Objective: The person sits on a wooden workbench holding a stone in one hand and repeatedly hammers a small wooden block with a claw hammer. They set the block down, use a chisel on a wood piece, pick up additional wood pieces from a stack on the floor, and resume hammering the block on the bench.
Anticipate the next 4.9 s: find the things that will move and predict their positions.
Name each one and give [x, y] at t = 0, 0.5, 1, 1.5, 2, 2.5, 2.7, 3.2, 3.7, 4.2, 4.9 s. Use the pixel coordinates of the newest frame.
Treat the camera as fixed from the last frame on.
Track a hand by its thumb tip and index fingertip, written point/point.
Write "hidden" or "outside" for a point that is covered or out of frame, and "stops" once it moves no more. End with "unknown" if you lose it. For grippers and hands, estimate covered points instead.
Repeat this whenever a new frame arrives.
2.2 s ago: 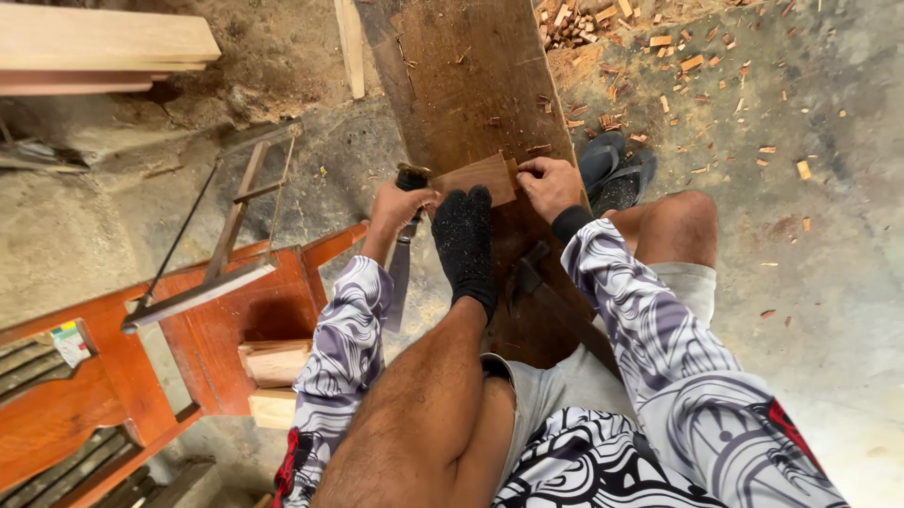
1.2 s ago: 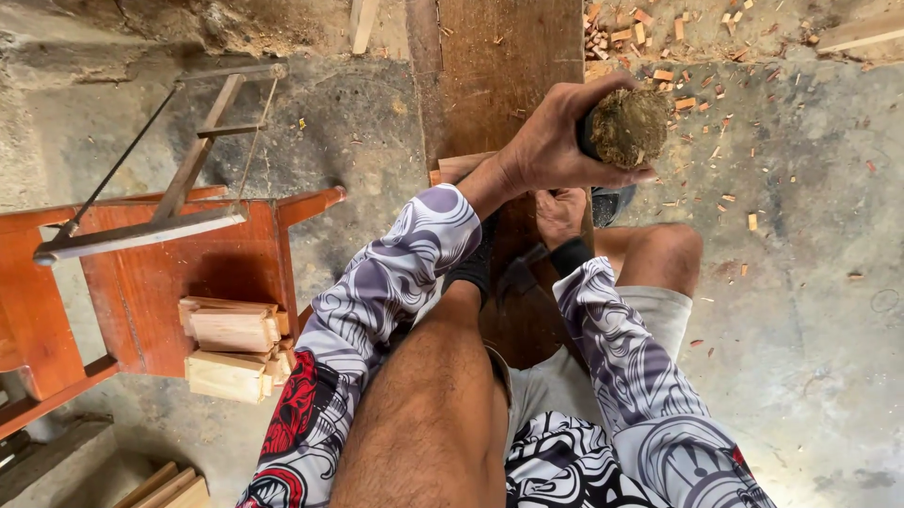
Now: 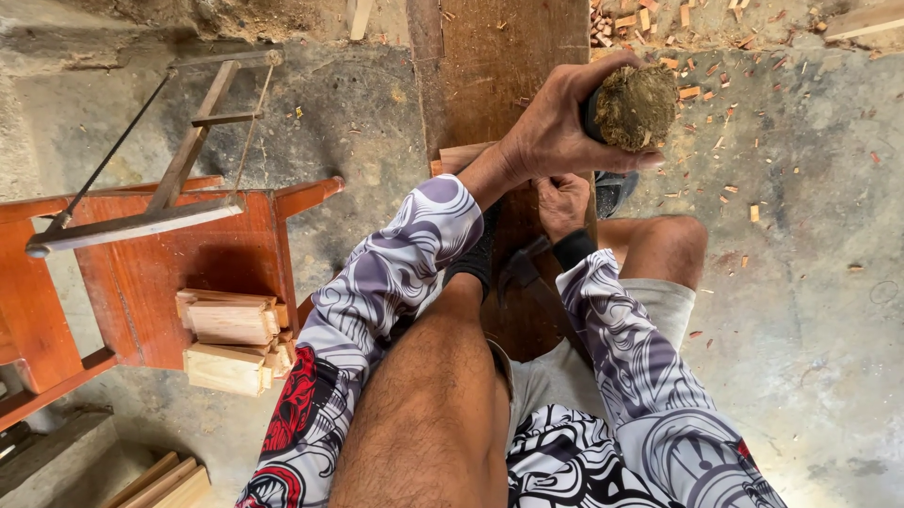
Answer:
large chisel with black-wrapped wooden handle: [630, 110] [620, 80] [636, 104] [638, 110] [640, 106] [636, 101] [636, 106] [638, 100] [635, 100] [630, 97] [628, 92]
claw hammer: [545, 299] [545, 299] [556, 305] [563, 311] [676, 311] [691, 321] [694, 324] [684, 328] [711, 317] [787, 287] [771, 284]
left hand: [653, 166]/[656, 76] [651, 136]/[655, 61] [665, 155]/[669, 82] [660, 163]/[666, 74] [667, 156]/[673, 77] [662, 151]/[670, 84] [661, 154]/[666, 74] [665, 149]/[669, 77] [660, 147]/[663, 59] [660, 148]/[665, 79] [641, 134]/[657, 81]
right hand: [534, 167]/[530, 172] [548, 215]/[553, 201] [539, 310]/[552, 264] [558, 325]/[556, 274] [632, 316]/[679, 257] [647, 334]/[714, 268] [649, 338]/[715, 272] [639, 339]/[697, 271] [656, 327]/[733, 260] [718, 293]/[802, 224] [698, 290]/[782, 212]

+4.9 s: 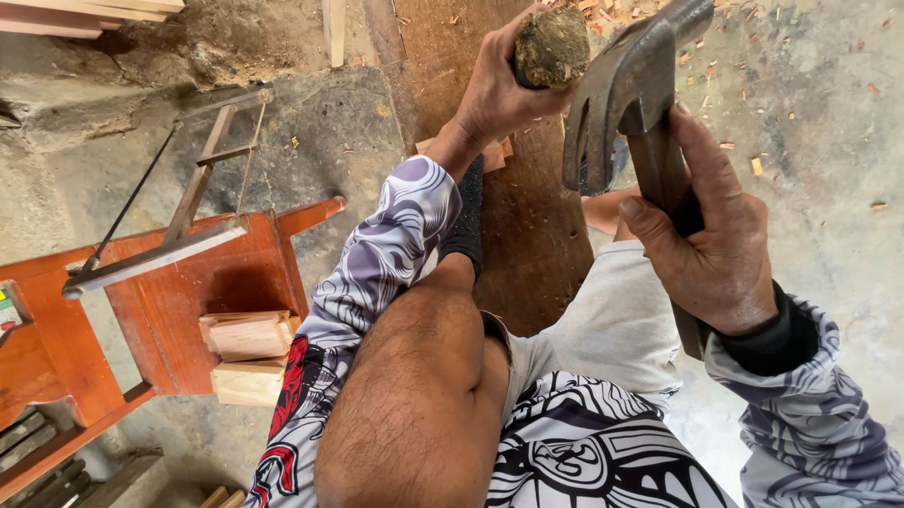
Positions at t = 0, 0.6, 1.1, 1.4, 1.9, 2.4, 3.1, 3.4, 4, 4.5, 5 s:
large chisel with black-wrapped wooden handle: [549, 51] [548, 54] [548, 58] [547, 56] [546, 56] [542, 53] [538, 55] [525, 78] [531, 46] [504, 47] [532, 44]
claw hammer: [658, 162] [663, 158] [664, 159] [648, 163] [639, 163] [643, 145] [744, 178] [673, 57] [837, 58] [660, 61] [647, 295]
left hand: [571, 86]/[572, 35] [572, 90]/[569, 39] [572, 93]/[570, 41] [586, 93]/[579, 35] [586, 94]/[577, 34] [591, 90]/[583, 34] [571, 95]/[557, 46] [562, 94]/[551, 57] [562, 89]/[554, 49] [547, 55]/[541, 29] [583, 51]/[570, 23]
right hand: [632, 206]/[682, 112] [632, 201]/[689, 114] [632, 202]/[687, 104] [616, 203]/[667, 120] [611, 206]/[656, 116] [610, 192]/[663, 95] [689, 106]/[697, 70] [661, 108]/outside [739, 58]/outside [627, 121]/[676, 0] [635, 309]/[651, 264]

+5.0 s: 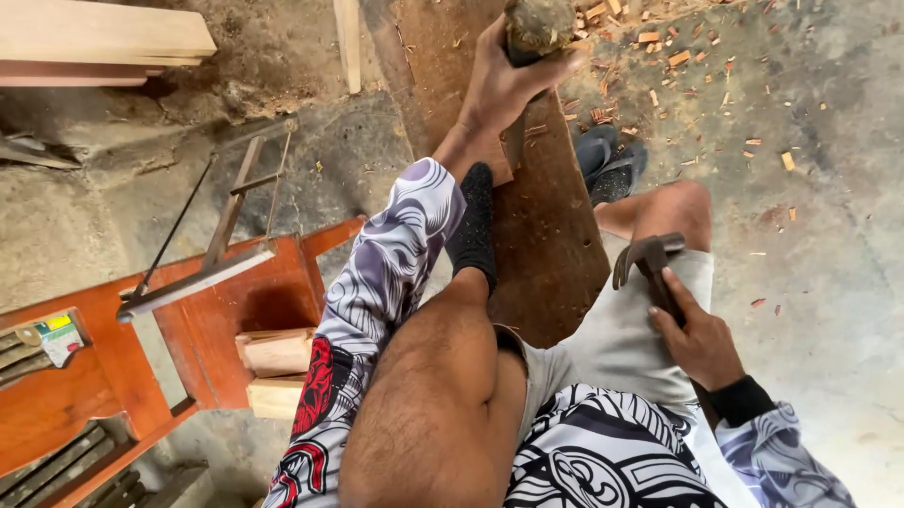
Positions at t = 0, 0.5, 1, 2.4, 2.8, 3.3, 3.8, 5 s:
large chisel with black-wrapped wooden handle: [525, 59] [517, 73] [518, 79] [567, 112] [561, 114] hidden hidden [526, 43]
claw hammer: [667, 299] [664, 289] [664, 288] [666, 285] [689, 258] [613, 186] [601, 189] [614, 275]
left hand: [576, 61]/[562, 35] [562, 52]/[557, 30] [560, 47]/[553, 40] [602, 146]/[584, 76] [595, 147]/[579, 92] [567, 135]/[560, 91] [553, 139]/[545, 105] [563, 76]/[541, 37]
right hand: [655, 313]/[668, 267] [648, 299]/[666, 256] [649, 297]/[667, 256] [650, 293]/[669, 250] [669, 277]/[693, 222] [618, 209]/[614, 130] [596, 214]/[592, 133] [601, 284]/[616, 239]

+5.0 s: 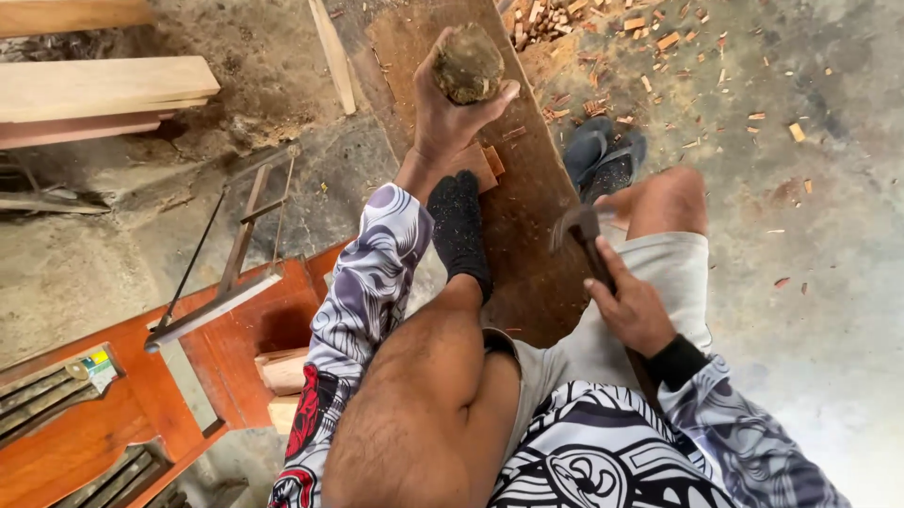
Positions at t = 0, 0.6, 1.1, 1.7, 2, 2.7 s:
large chisel with black-wrapped wooden handle: [468, 66] [470, 87] [471, 80] [471, 74] [445, 65] [445, 65]
claw hammer: [602, 275] [583, 275] [509, 150] [573, 284] [557, 281] [574, 295]
reddish notched wooden block: [475, 168] [475, 168] [475, 168] [475, 168] [484, 164] [512, 163]
left hand: [513, 90]/[489, 55] [511, 109]/[493, 78] [495, 137]/[486, 101] [499, 120]/[519, 105] [480, 158]/[454, 113] [506, 176]/[501, 164]
right hand: [591, 285]/[602, 238] [574, 290]/[576, 244] [518, 178]/[509, 104] [570, 303]/[577, 256] [551, 289]/[555, 263] [518, 170]/[519, 158]

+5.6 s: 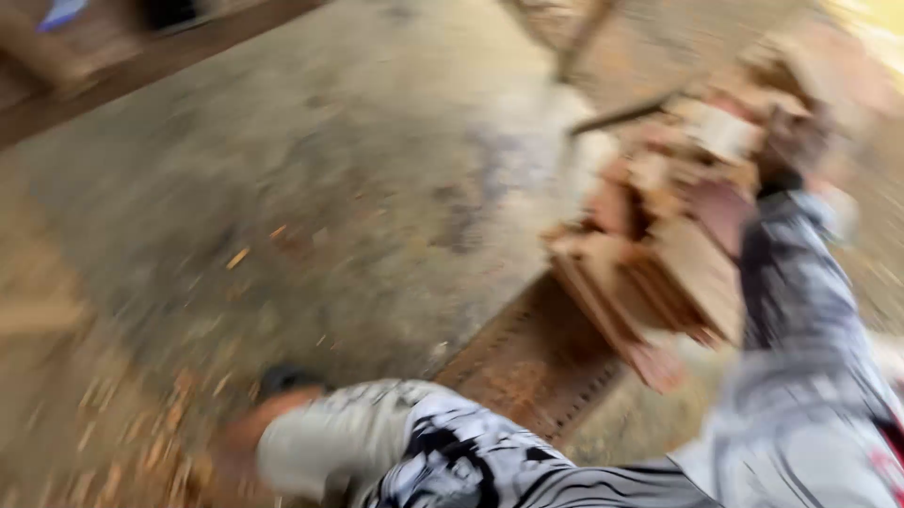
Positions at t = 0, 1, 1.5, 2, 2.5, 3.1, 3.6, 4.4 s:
large chisel with black-wrapped wooden handle: [104, 392] [104, 392] [104, 392] [104, 392] [104, 392] [127, 399] [73, 402] [202, 386]
claw hammer: hidden [375, 471] [354, 504] outside stops
left hand: [164, 464]/[169, 428] outside outside outside outside outside [96, 436]/[23, 429] [142, 451]/[62, 439]
right hand: [747, 147]/[770, 138] [393, 470]/[355, 442] [416, 494]/[391, 460] [256, 449]/[242, 441] [262, 409]/[253, 380] [176, 425]/[185, 393] [151, 444]/[137, 433] [228, 409]/[207, 414]

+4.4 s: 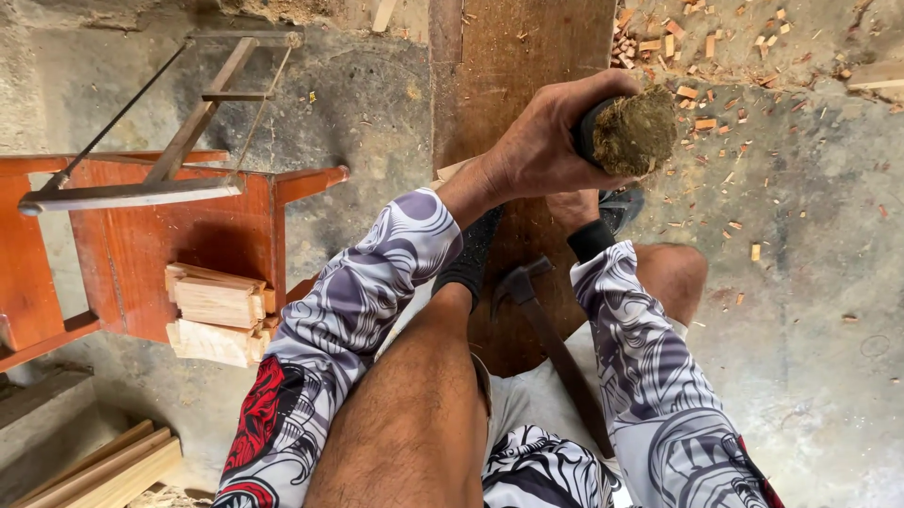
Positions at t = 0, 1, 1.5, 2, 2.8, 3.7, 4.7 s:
large chisel with black-wrapped wooden handle: [627, 133] [627, 135] [620, 139] [610, 123] [595, 115] hidden [608, 161]
claw hammer: [554, 346] [554, 346] [554, 346] [613, 323] [886, 282] [709, 227] [547, 374]
left hand: [630, 178]/[638, 95] [629, 181]/[638, 97] [628, 179]/[641, 105] [628, 171]/[637, 105] [610, 159]/[626, 103] [605, 137]/[609, 93] [642, 233]/[642, 153]
right hand: [582, 155]/[564, 135] [575, 159]/[557, 137] [538, 214]/[550, 189] [594, 338]/[618, 280] [741, 255]/[887, 194] [666, 251]/[755, 191] [540, 209]/[537, 207]

